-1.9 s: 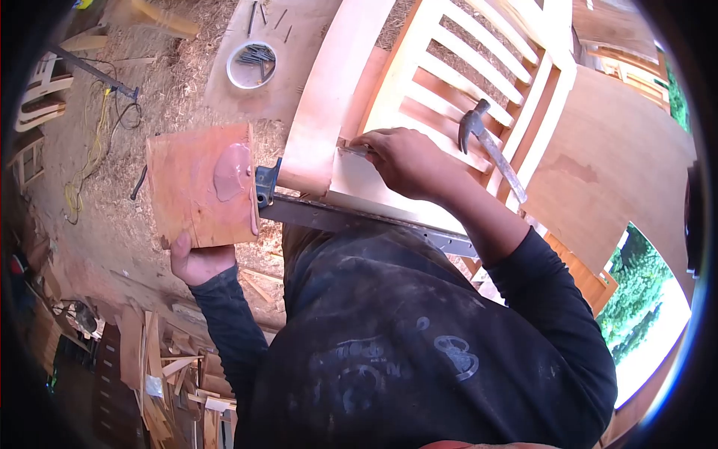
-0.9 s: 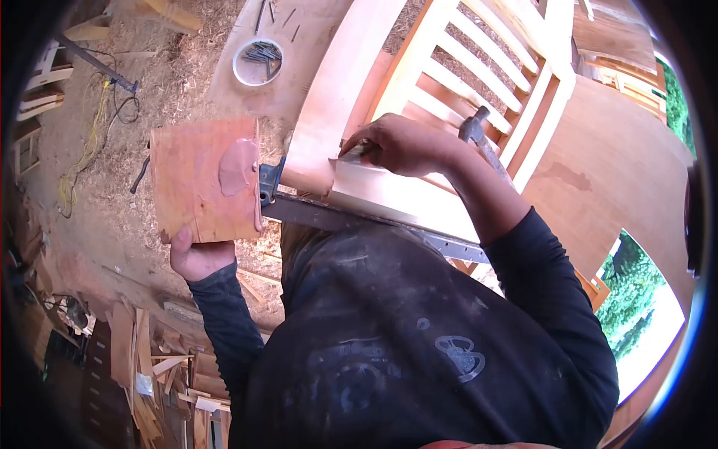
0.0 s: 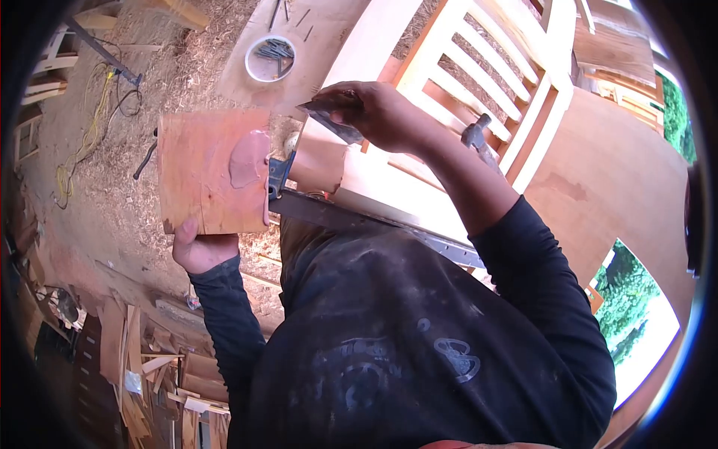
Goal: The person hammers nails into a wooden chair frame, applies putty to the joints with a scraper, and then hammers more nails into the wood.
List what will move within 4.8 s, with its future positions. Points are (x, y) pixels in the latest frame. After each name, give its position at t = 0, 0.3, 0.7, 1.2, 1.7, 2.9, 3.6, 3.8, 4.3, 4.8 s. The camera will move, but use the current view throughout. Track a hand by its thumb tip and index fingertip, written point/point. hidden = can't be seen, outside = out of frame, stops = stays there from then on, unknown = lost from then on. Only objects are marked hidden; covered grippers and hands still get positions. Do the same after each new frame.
square wooden board with pink putty: (214, 172) (213, 172) (212, 173) (212, 172) (212, 171) (224, 153) (458, 185) (469, 202) (479, 204) (471, 205)
flat metal scraper: (332, 121) (318, 133) (323, 117) (357, 125) (379, 162) (483, 167) (520, 240) (520, 237) (521, 237) (523, 242)
right hand: (335, 117)/(322, 101) (319, 128)/(305, 113) (320, 108)/(312, 91) (361, 117)/(352, 101) (378, 152)/(369, 141) (489, 180)/(484, 162) (523, 238)/(521, 228) (522, 233)/(519, 224) (524, 235)/(520, 229) (525, 238)/(521, 235)

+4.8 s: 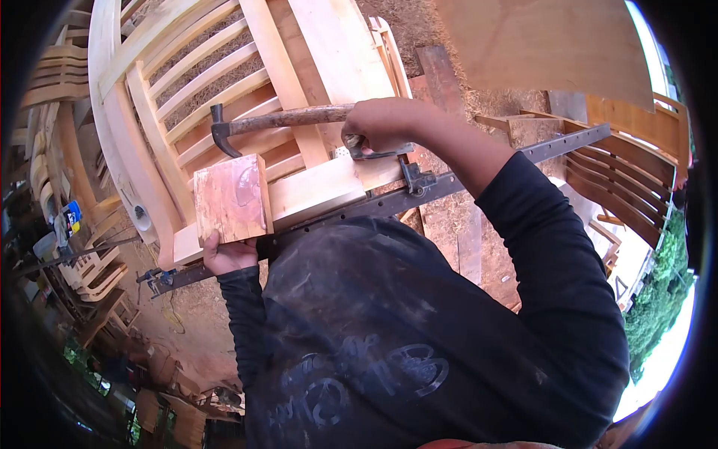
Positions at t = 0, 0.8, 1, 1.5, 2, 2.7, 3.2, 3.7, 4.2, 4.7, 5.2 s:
square wooden board with pink putty: (232, 201) (231, 201) (233, 201) (233, 200) (245, 164) (194, 148) (219, 165) (228, 147) (226, 155) (217, 168) (187, 209)
flat metal scraper: (379, 150) (389, 136) (388, 135) (382, 139) (298, 133) (383, 159) (381, 175) (380, 177) (385, 132) (257, 175) (237, 206)
left hand: (214, 231)/(216, 209) (215, 235)/(216, 208) (215, 232)/(216, 207) (215, 232)/(215, 208) (214, 205)/(227, 174) (166, 211)/(185, 175) (189, 213)/(203, 188) (191, 195)/(209, 168) (192, 199)/(208, 171) (187, 221)/(205, 184) (167, 259)/(177, 221)
right hand: (372, 145)/(362, 145) (377, 135)/(361, 128) (378, 128)/(365, 125) (374, 136)/(359, 132) (326, 172)/(282, 159) (408, 168)/(387, 156) (391, 178)/(400, 147) (390, 179)/(391, 160) (397, 137)/(403, 119) (279, 220)/(224, 224) (243, 252)/(206, 256)

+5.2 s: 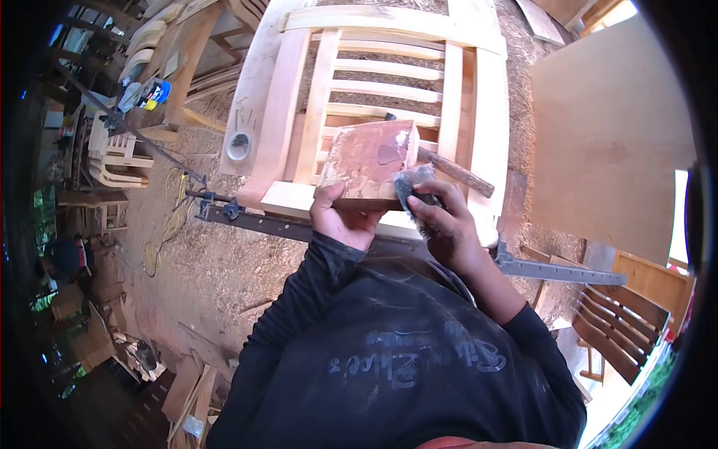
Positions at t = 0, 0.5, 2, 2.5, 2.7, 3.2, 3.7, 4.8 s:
square wooden board with pink putty: (368, 164) (241, 89) (268, 71) stops
flat metal scraper: (414, 191) (381, 170) (258, 204) (251, 141) (242, 108) (239, 90) stops
left hand: (335, 182)/(354, 165) (217, 101)/(226, 100) (297, 385)/(303, 386) (229, 321)/(234, 323) (219, 262)/(220, 262) (167, 204)/(169, 202) (250, 116)/(249, 116) (282, 183)/(296, 176)
right hand: (421, 221)/(409, 201) (375, 188)/(372, 169) (244, 199)/(239, 185) (236, 132)/(242, 119) (234, 98)/(238, 86) (237, 79)/(238, 68) (289, 166)/(291, 155) (297, 268)/(308, 259)

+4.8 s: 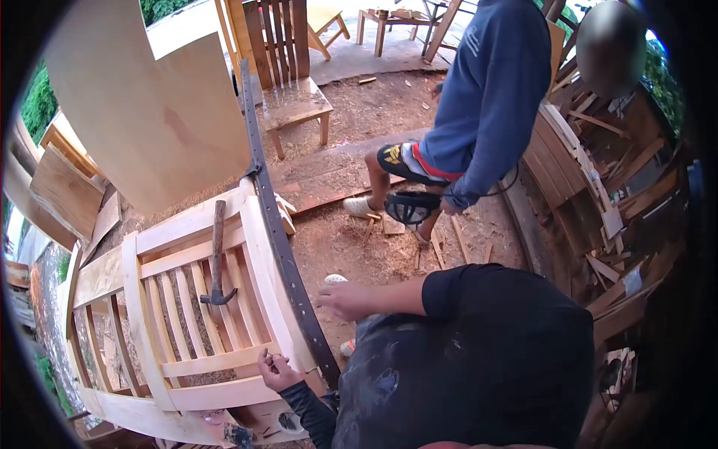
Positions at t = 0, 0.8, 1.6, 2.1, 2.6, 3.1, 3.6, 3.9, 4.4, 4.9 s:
claw hammer with wooden handle: (218, 256) (218, 256) (218, 256) (218, 256) (218, 256) (218, 256) (218, 256) (218, 256) (219, 262) (221, 272)
thin metal nail: hidden hidden (276, 371) (288, 382) (294, 380) (305, 377) (290, 383) hidden hidden hidden
left hand: (275, 358)/(265, 349) (284, 354)/(277, 346) (277, 362)/(266, 353) (283, 372)/(274, 364) (286, 372)/(276, 364) (287, 374)/(276, 365) (278, 379)/(268, 371) (255, 395)/(244, 390) (244, 421)/(243, 421) (282, 403)/(284, 400)
right hand: (333, 310)/(319, 305) (387, 287)/(383, 285) (370, 292)/(362, 290) (376, 292)/(371, 289) (365, 243)/(361, 234) (369, 227)/(367, 195) (371, 242)/(367, 214) (323, 221)/(320, 208) (216, 254)/(204, 259) (219, 267)/(215, 268)

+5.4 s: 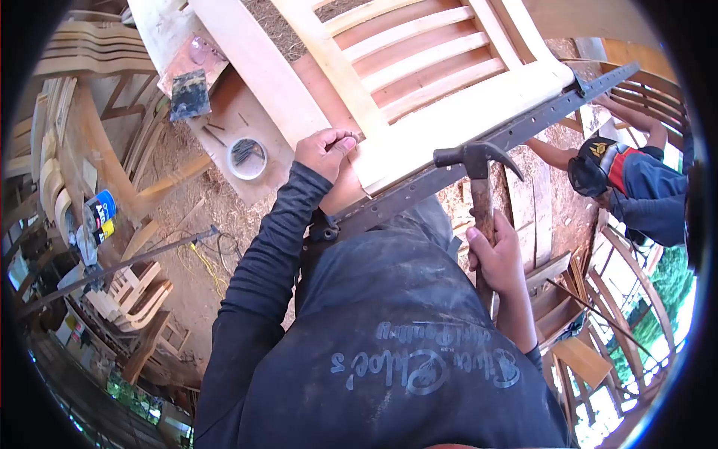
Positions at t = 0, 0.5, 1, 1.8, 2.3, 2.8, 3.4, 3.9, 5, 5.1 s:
claw hammer with wooden handle: (482, 213) (452, 166) (436, 107) (423, 143) (449, 120) (513, 89) (415, 161) (476, 97) (471, 167) (462, 175)
left hand: (349, 140)/(352, 136) (353, 142)/(354, 142) (355, 144)/(354, 140) (356, 142)/(353, 140) (355, 137)/(353, 134) (318, 121)/(319, 118) (317, 120)/(317, 117) (318, 118)/(317, 116) (228, 128)/(227, 128) (218, 128)/(217, 127)
right hand: (470, 228)/(472, 224) (445, 188)/(453, 144) (428, 133)/(433, 98) (427, 150)/(426, 115) (449, 132)/(443, 104) (495, 79)/(482, 80) (423, 168)/(422, 125) (452, 120)/(466, 84) (457, 177)/(479, 132) (449, 192)/(470, 144)

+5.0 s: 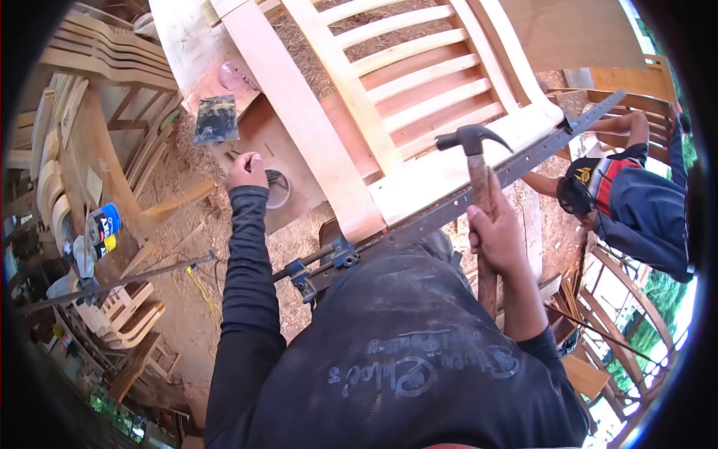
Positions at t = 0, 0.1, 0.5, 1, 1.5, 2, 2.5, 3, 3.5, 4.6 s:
claw hammer with wooden handle: (481, 202) (474, 209) (461, 216) (476, 226) (479, 232) (480, 219) (456, 198) (466, 191) (501, 169) (491, 171)
thin metal nail: (234, 154) (241, 155) (272, 161) (322, 172) (381, 186) (386, 183) (385, 187) (389, 190) (391, 190) (385, 202)
left hand: (254, 156)/(251, 157) (243, 156)/(240, 154) (238, 157)/(239, 152) (246, 148)/(245, 144) (379, 180)/(380, 177) (387, 187)/(385, 189) (389, 192)/(386, 192) (390, 194)/(389, 189) (392, 196)/(389, 192) (345, 195)/(326, 180)
right hand: (473, 211)/(488, 172) (466, 223)/(480, 183) (456, 249)/(472, 199) (466, 257)/(489, 211) (472, 251)/(485, 210) (476, 239)/(482, 198) (468, 219)/(460, 174) (469, 212)/(463, 168) (489, 193)/(492, 153) (484, 196)/(486, 192)

